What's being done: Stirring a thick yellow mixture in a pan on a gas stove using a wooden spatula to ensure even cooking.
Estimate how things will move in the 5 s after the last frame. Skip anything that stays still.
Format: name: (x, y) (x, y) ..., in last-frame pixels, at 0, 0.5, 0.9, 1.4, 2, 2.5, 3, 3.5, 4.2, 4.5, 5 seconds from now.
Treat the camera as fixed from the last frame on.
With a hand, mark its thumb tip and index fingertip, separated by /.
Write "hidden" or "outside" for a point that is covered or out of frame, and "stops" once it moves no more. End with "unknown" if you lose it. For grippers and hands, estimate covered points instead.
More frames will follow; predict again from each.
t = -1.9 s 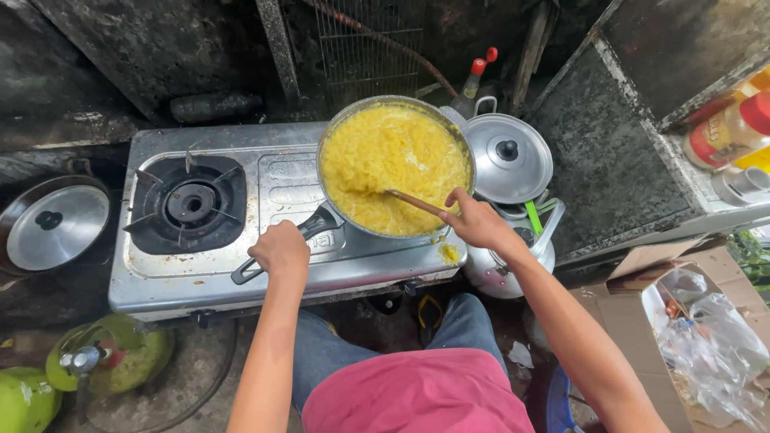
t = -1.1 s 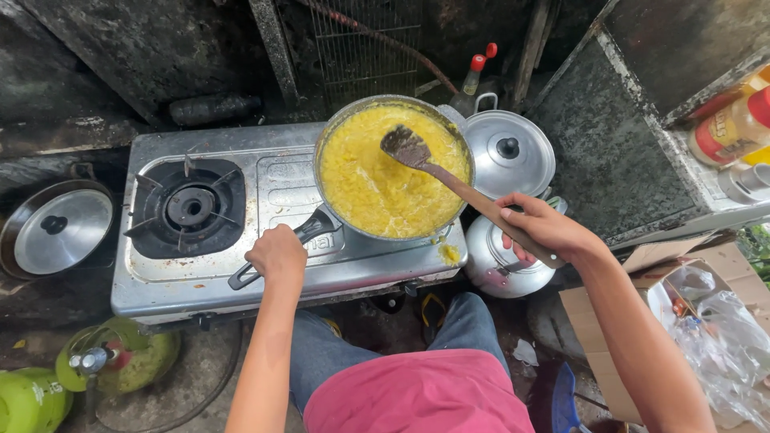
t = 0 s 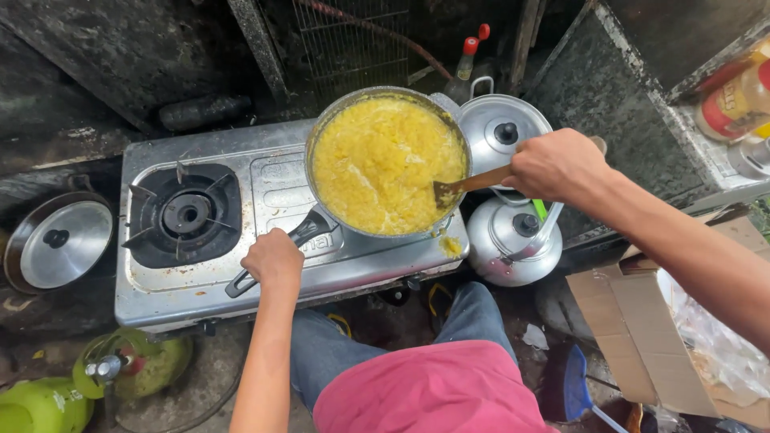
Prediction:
wooden spatula: (496, 177) (433, 210) (422, 209) (441, 194) (470, 196) (457, 195) (526, 163) (468, 202) (448, 206) (445, 188) (480, 172)
right hand: (510, 184)/(536, 179) (449, 221)/(468, 221) (442, 223)/(455, 229) (467, 202)/(466, 226) (492, 213)/(489, 231) (480, 220)/(470, 223) (563, 159)/(558, 155) (479, 211)/(489, 202) (478, 224)/(479, 209) (472, 200)/(486, 205) (511, 180)/(515, 182)

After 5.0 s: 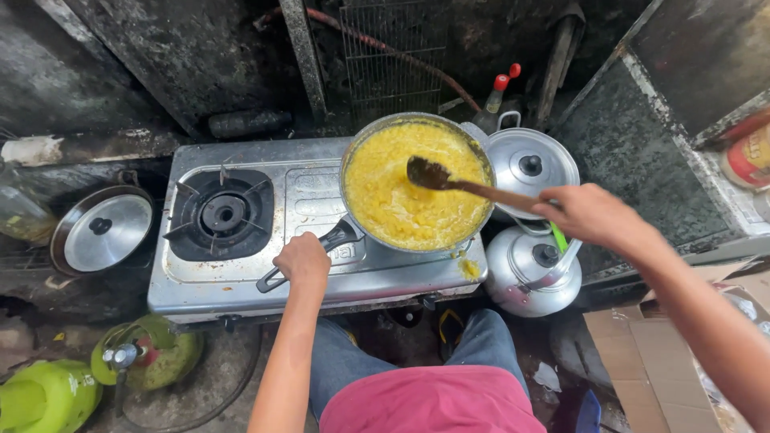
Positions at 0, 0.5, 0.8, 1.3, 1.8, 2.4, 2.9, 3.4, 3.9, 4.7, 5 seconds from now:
wooden spatula: (505, 197) (528, 229) (469, 245) (437, 221) (477, 207) (544, 216) (485, 201) (461, 187) (489, 210) (483, 158) (466, 170)
right hand: (536, 207)/(539, 210) (564, 248)/(540, 221) (495, 261)/(484, 247) (457, 239)/(454, 231) (506, 221)/(497, 221) (585, 238)/(576, 218) (498, 214)/(495, 208) (493, 197)/(482, 190) (534, 225)/(517, 216) (500, 162)/(491, 155) (494, 171)/(473, 165)

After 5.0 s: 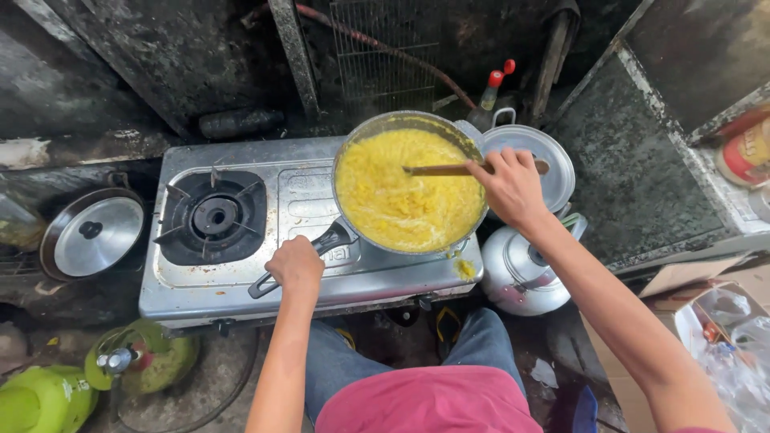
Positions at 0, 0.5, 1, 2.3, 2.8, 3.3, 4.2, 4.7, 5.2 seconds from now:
wooden spatula: (462, 170) (518, 201) (523, 197) (527, 228) (432, 229) (450, 200) (463, 246) (437, 194) (505, 232)
right hand: (490, 171)/(469, 164) (559, 205)/(537, 194) (542, 205)/(543, 204) (547, 241)/(552, 216) (463, 244)/(457, 236) (476, 207)/(482, 228) (484, 258)/(489, 253) (461, 212)/(463, 218) (542, 261)/(563, 258)

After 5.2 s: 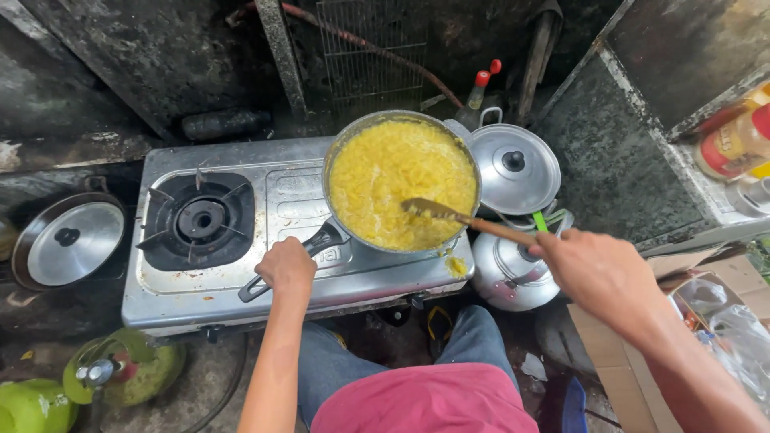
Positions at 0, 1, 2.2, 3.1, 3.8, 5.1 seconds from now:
wooden spatula: (496, 229) (438, 195) (413, 195) (517, 229) (435, 196) (442, 198)
right hand: (532, 256)/(552, 253) (457, 208)/(468, 225) (440, 219)/(438, 222) (544, 245)/(565, 244) (465, 207)/(464, 204) (469, 202)/(464, 196)

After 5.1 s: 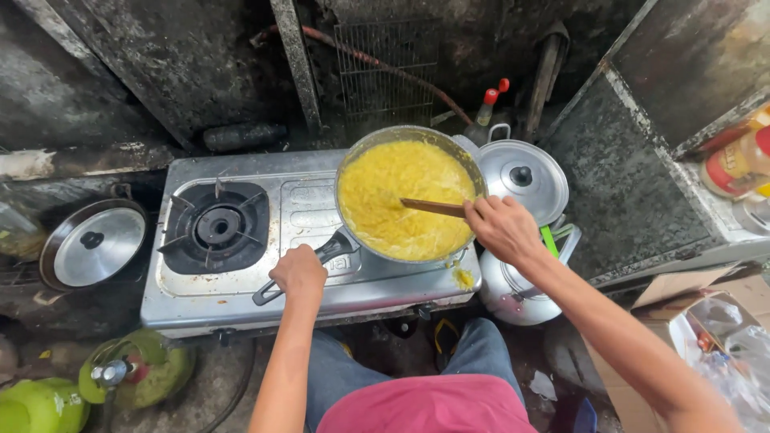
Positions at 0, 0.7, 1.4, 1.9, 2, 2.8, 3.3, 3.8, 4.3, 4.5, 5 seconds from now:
wooden spatula: (450, 209) (539, 200) (465, 223) (530, 178) (521, 193) (455, 220) (515, 211) (523, 220) (459, 229) (460, 217) (509, 226)
right hand: (476, 213)/(471, 207) (549, 212)/(584, 205) (501, 231)/(492, 222) (564, 160)/(573, 176) (544, 189)/(558, 182) (487, 226)/(498, 239) (548, 215)/(559, 242) (545, 223)/(551, 222) (472, 241)/(485, 237) (493, 228)/(498, 237) (535, 232)/(540, 261)

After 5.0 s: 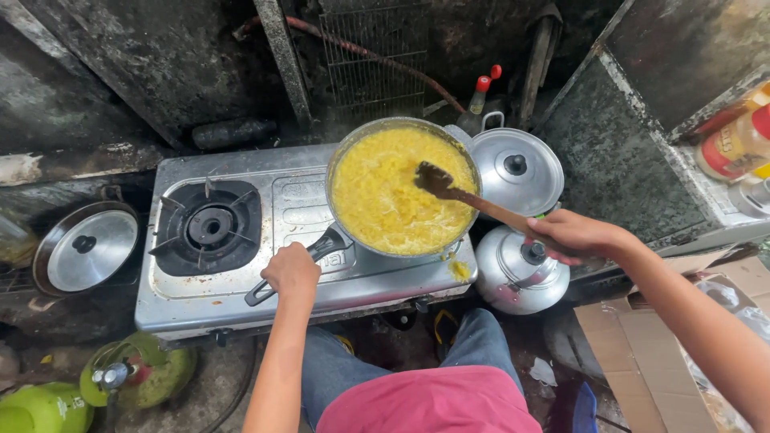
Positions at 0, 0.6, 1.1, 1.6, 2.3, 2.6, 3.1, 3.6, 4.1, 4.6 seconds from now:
wooden spatula: (502, 215) (516, 212) (449, 233) (467, 198) (499, 233) (440, 203) (466, 220) (511, 201) (452, 210) (523, 201)
right hand: (528, 221)/(533, 250) (525, 217)/(543, 211) (467, 239)/(482, 246) (492, 200)/(498, 226) (523, 246)/(533, 241) (449, 216)/(463, 217) (505, 230)/(496, 220) (525, 209)/(538, 208) (470, 219)/(470, 205) (570, 202)/(554, 185)

